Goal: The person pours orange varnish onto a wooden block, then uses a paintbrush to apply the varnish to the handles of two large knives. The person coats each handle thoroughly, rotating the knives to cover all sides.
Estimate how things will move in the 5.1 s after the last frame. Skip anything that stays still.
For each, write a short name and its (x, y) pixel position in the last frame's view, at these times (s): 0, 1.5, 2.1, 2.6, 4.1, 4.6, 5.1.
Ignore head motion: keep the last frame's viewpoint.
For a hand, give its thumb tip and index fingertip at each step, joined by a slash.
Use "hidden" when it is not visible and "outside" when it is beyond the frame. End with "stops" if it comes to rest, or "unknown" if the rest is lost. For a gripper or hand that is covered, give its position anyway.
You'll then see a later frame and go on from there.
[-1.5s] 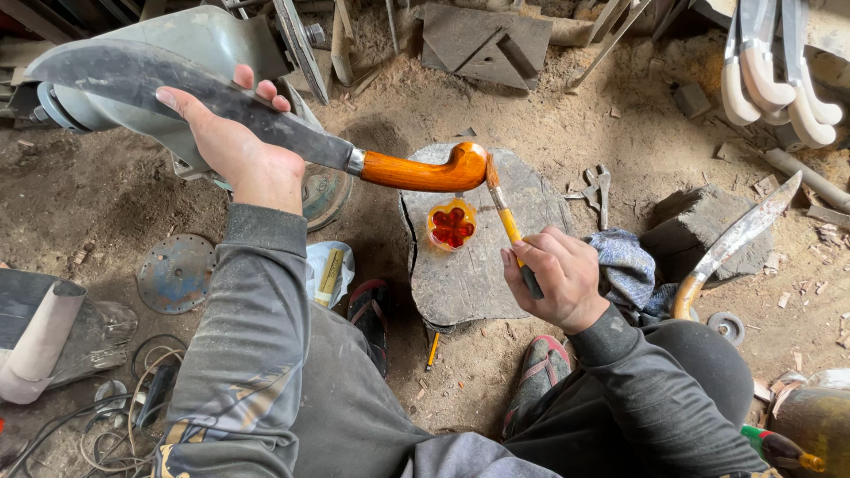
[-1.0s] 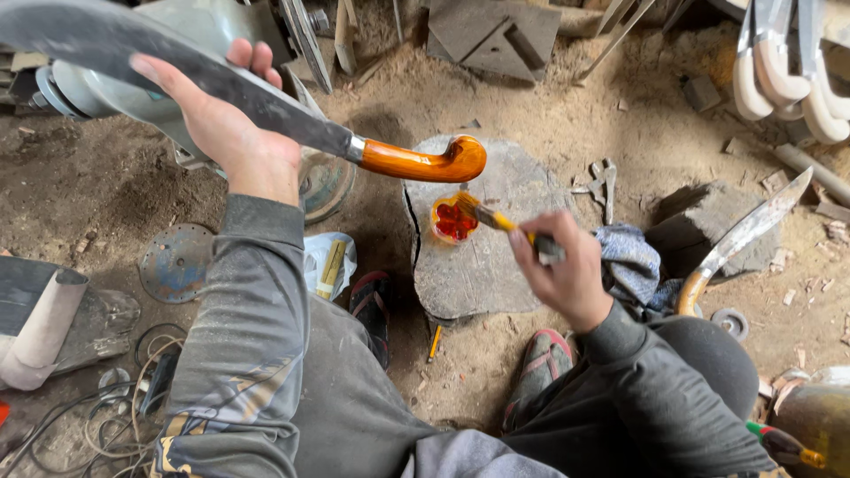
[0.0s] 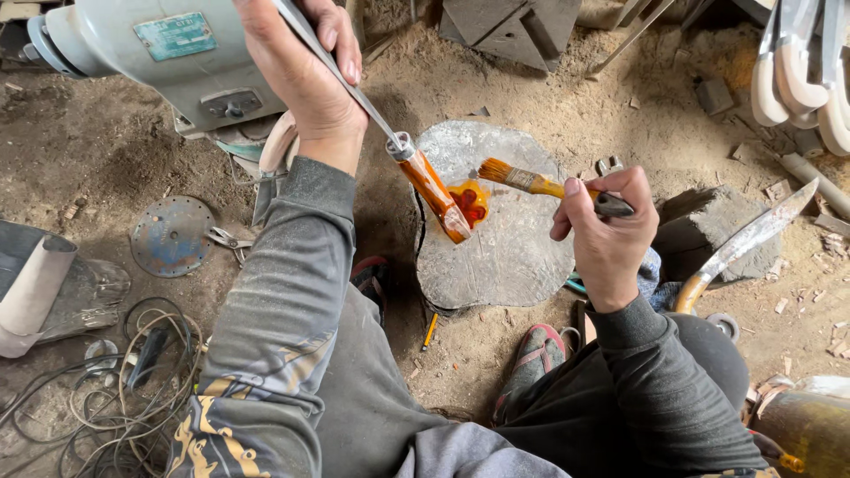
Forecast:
large knife with dark blade and orange handle: (361, 101) (396, 107) (406, 115) (408, 118) (386, 110) (369, 93) (375, 91)
yellow-handled paintbrush: (551, 189) (527, 220) (530, 204) (547, 197) (530, 217) (516, 209) (534, 196)
left hand: outside/(318, 37) (274, 0)/(347, 28) outside/(371, 29) outside/(382, 27) outside/(334, 18) outside/(310, 15) (222, 12)/(325, 26)
right hand: (574, 183)/(592, 196) (557, 218)/(580, 219) (561, 197)/(580, 196) (586, 181)/(603, 182) (561, 215)/(579, 235) (538, 213)/(557, 227) (551, 187)/(567, 209)

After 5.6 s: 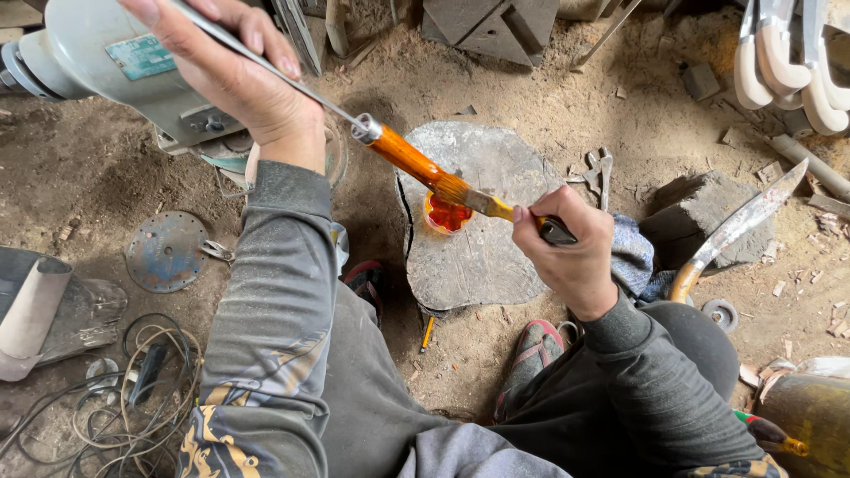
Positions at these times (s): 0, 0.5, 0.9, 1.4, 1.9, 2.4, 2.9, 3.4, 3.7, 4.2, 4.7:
large knife with dark blade and orange handle: (311, 96) (282, 102) (261, 110) (255, 106) (221, 102) (235, 106) (244, 85) (268, 84) (259, 82) (253, 78) (250, 86)
yellow-handled paintbrush: (502, 210) (510, 200) (534, 191) (539, 182) (475, 196) (480, 203) (514, 182) (521, 174) (533, 191) (528, 196) (534, 183)
left hand: (130, 11)/(212, 12) (83, 43)/(167, 43) (69, 80)/(166, 79) (61, 73)/(154, 49) (40, 89)/(88, 28) (89, 61)/(162, 32) (97, 50)/(107, 12) (111, 40)/(175, 14) (103, 51)/(129, 1) (99, 54)/outside (107, 56)/(101, 6)
right hand: (521, 209)/(539, 220) (536, 201)/(555, 212) (560, 185)/(577, 198) (557, 177)/(574, 190) (477, 191)/(494, 192) (488, 193)/(498, 195) (528, 178)/(524, 180) (566, 169)/(558, 179) (570, 181)/(565, 192) (561, 190)/(557, 202) (573, 178)/(569, 186)

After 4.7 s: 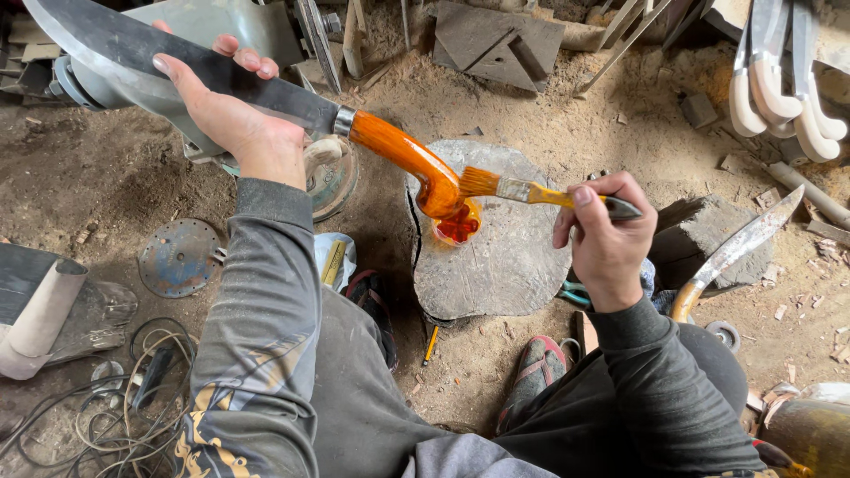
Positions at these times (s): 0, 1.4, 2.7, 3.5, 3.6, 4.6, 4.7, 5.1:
large knife with dark blade and orange handle: (279, 98) (401, 116) (422, 131) (414, 127) stops
yellow-handled paintbrush: (545, 195) (487, 200) (518, 182) (533, 169) (534, 175) (529, 177) (532, 174) (548, 168)
left hand: (153, 68)/(151, 23) (360, 22)/(375, 54) (393, 46)/(410, 49) (370, 21)/(395, 48) (369, 21)/(394, 49) (349, 11)/(390, 49) (345, 7)/(394, 49) (334, 5)/(388, 36)
right hand: (583, 191)/(579, 199) (511, 183)/(510, 188) (538, 164)/(537, 170) (560, 154)/(557, 165) (564, 160)/(560, 169) (556, 158)/(560, 168) (562, 153)/(566, 161) (582, 141)/(584, 152)

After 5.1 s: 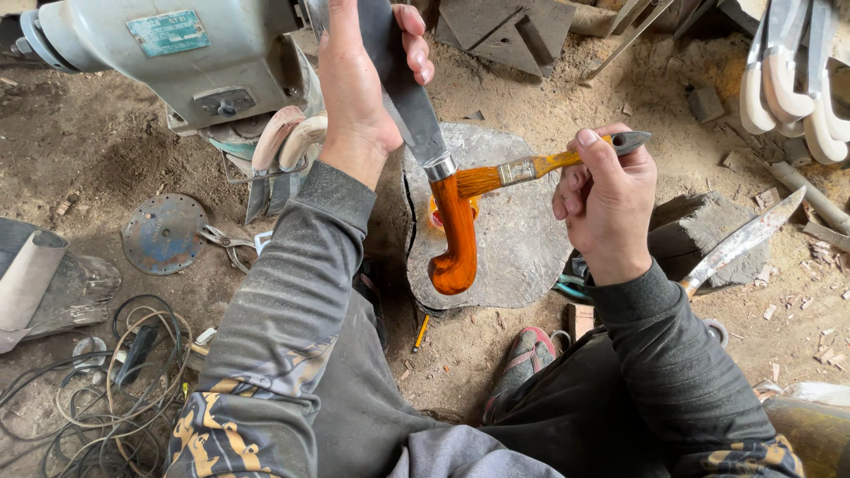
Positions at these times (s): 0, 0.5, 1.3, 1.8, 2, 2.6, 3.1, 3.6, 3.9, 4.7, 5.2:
large knife with dark blade and orange handle: (412, 109) (385, 98) (291, 77) (258, 87) (266, 95) (284, 94) (301, 90) (355, 92) (346, 91) (349, 96) (320, 97)
yellow-handled paintbrush: (552, 162) (576, 159) (514, 278) (494, 196) (476, 202) (497, 196) (565, 188) (541, 173) (573, 179) (553, 171) (599, 175)
left hand: outside/(390, 11) outside outside outside (94, 3)/outside outside/(204, 3) outside/(233, 10) outside (185, 7)/outside (190, 22)/outside (159, 20)/outside
right hand: (590, 135)/(591, 147) (606, 170)/(608, 166) (538, 301)/(546, 287) (496, 199)/(507, 196) (471, 200)/(486, 193) (498, 192)/(511, 194) (599, 181)/(602, 196) (587, 167)/(587, 178) (617, 169)/(618, 182) (600, 175)/(599, 188) (642, 165)/(647, 181)

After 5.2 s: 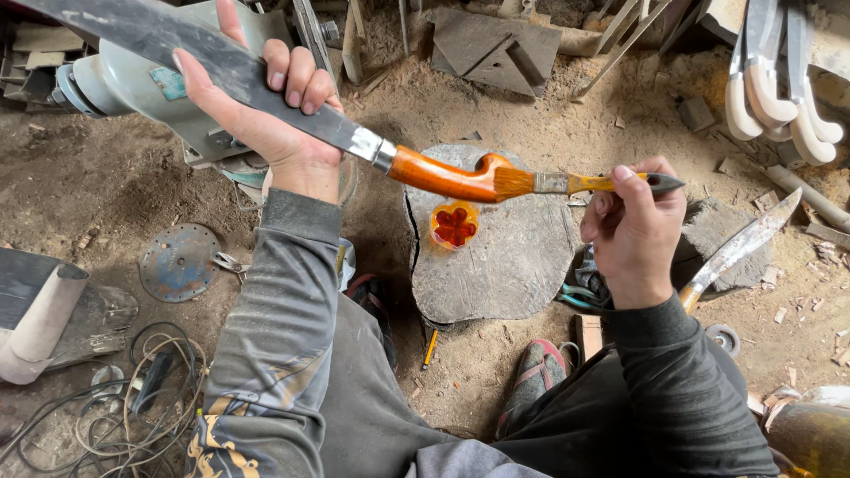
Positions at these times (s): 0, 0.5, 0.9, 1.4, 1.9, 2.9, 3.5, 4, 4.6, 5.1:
large knife with dark blade and orange handle: (319, 123) (309, 133) (313, 133) (293, 127) (285, 123) (292, 120) (308, 119) (360, 125) (366, 129) (337, 123)
yellow-handled paintbrush: (584, 183) (570, 185) (556, 188) (568, 188) (567, 198) (562, 230) (543, 239) (506, 212) (516, 219) (600, 200)
left hand: (173, 64)/outside (158, 62)/(224, 5) (151, 57)/outside (131, 62)/outside (142, 68)/outside (154, 82)/(187, 2) (161, 74)/outside (224, 55)/(273, 4) (225, 56)/(275, 7) (186, 45)/outside
right hand: (625, 171)/(631, 186) (602, 163)/(610, 178) (592, 168)/(598, 183) (605, 175)/(613, 189) (610, 182)/(615, 193) (577, 260)/(594, 257) (574, 262)/(581, 259) (539, 226)/(546, 235) (550, 231)/(557, 244) (629, 208)/(640, 216)

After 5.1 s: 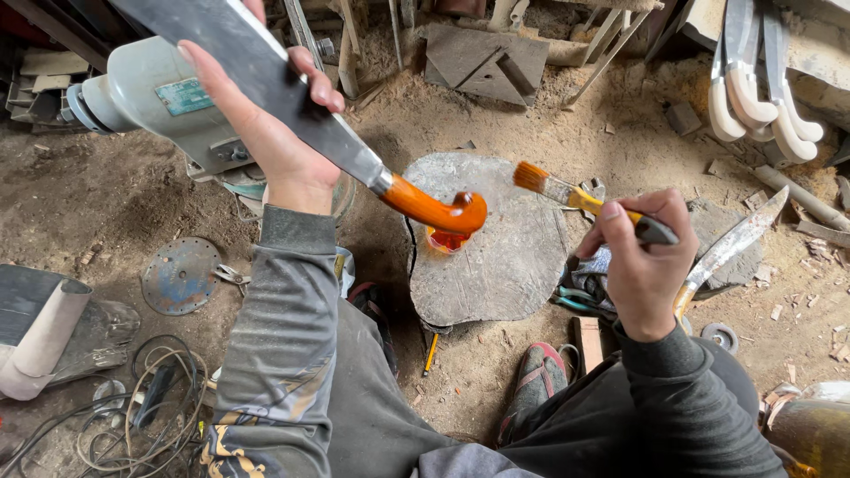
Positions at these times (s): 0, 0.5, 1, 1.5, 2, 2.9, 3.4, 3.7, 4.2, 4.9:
large knife with dark blade and orange handle: (327, 135) (359, 133) (357, 135) (338, 142) (331, 166) (353, 144) (375, 149) (372, 152) (375, 155) (385, 163)
yellow-handled paintbrush: (584, 202) (491, 224) (478, 253) (600, 174) (479, 215) (512, 205) (512, 209) (520, 212) (528, 220) (512, 229)
left hand: (178, 66)/outside (219, 75)/(311, 2) (208, 85)/(296, 4) (178, 59)/(277, 21) (261, 56)/(271, 45) (269, 56)/(302, 72) (291, 43)/(322, 75) (270, 55)/(322, 97) (272, 53)/(330, 100) (299, 63)/(348, 111)
right hand: (612, 209)/(623, 216) (494, 243)/(510, 229) (492, 275)/(505, 268) (629, 172)/(634, 181) (478, 209)/(489, 213) (522, 193)/(530, 203) (542, 205)/(549, 211) (546, 203)/(554, 210) (560, 214)/(572, 220) (536, 220)/(548, 226)

